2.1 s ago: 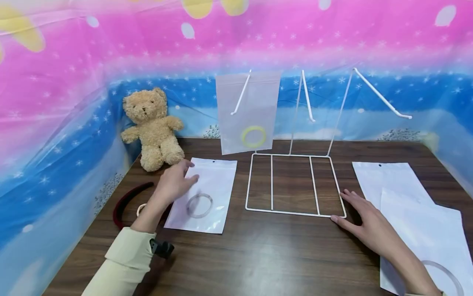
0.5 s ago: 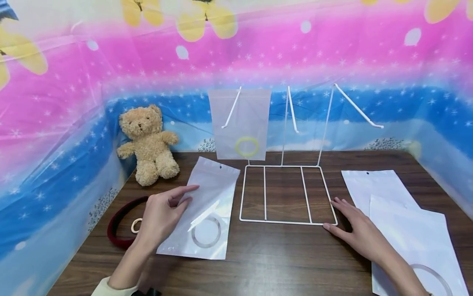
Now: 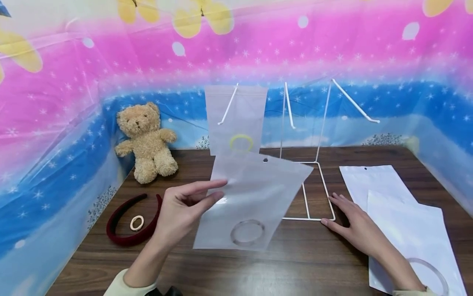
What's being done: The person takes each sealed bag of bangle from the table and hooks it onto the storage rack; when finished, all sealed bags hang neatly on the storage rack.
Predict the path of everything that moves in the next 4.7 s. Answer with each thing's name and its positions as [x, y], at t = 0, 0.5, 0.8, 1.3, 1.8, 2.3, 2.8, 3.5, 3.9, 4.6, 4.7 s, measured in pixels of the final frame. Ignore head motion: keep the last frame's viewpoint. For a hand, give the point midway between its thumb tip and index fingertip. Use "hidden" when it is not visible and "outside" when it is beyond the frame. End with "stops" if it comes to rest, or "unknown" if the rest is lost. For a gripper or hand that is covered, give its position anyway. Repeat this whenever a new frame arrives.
white sealed bag with brownish bangle: [248, 200] [294, 185] [295, 182] [293, 172] [289, 149] [286, 130] [283, 125] [290, 126] [280, 121] stops
left hand: [219, 188] [256, 170] [258, 167] [259, 158] [260, 134] [261, 114] [258, 117] [263, 121] [256, 138] [239, 189] [240, 190]

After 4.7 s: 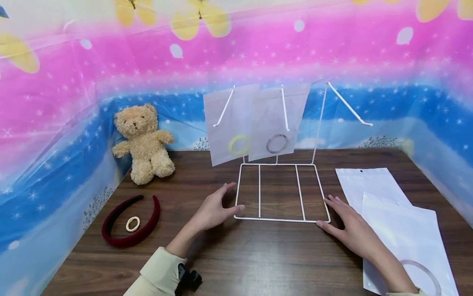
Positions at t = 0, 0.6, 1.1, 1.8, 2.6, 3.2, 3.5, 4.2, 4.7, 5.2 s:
white sealed bag with brownish bangle: [405, 246] [405, 246] [405, 246] [405, 246] [405, 246] [405, 246] [404, 246] [408, 245] [401, 223] [376, 211]
left hand: [236, 191] [239, 200] unknown

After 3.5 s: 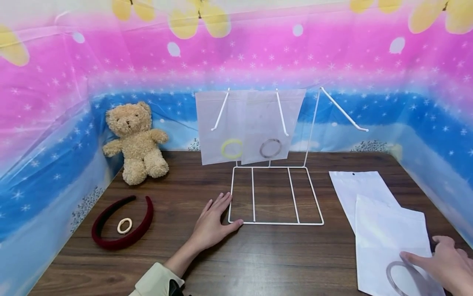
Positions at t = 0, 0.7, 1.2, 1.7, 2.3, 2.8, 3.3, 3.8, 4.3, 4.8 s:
white sealed bag with brownish bangle: [395, 247] [398, 246] [392, 224] [372, 213] [373, 188] [368, 183] [358, 176] [342, 160] [344, 155] [336, 144]
right hand: [413, 247] [401, 241] [400, 216] [385, 207] [386, 188] [381, 183] [370, 176] [352, 156] [352, 151] [342, 142]

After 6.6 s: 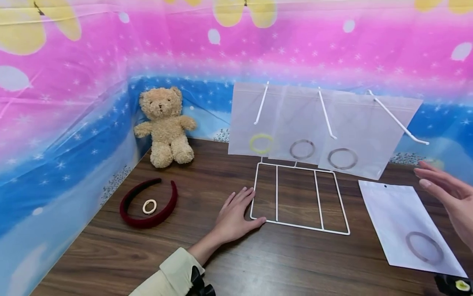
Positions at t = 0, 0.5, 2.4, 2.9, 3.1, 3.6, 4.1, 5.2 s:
white sealed bag with brownish bangle: [406, 224] [406, 225] [432, 236] [418, 229] [411, 226] [385, 213] [337, 194] [331, 187]
right hand: [405, 175] [409, 201] [431, 215] unknown

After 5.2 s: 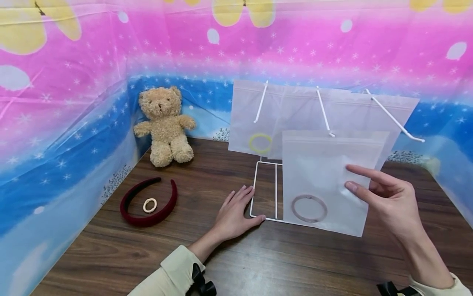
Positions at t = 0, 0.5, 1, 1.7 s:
white sealed bag with brownish bangle: [330, 181] [322, 165] [318, 141] [311, 133]
right hand: [341, 175] [333, 158] [325, 139] [321, 140]

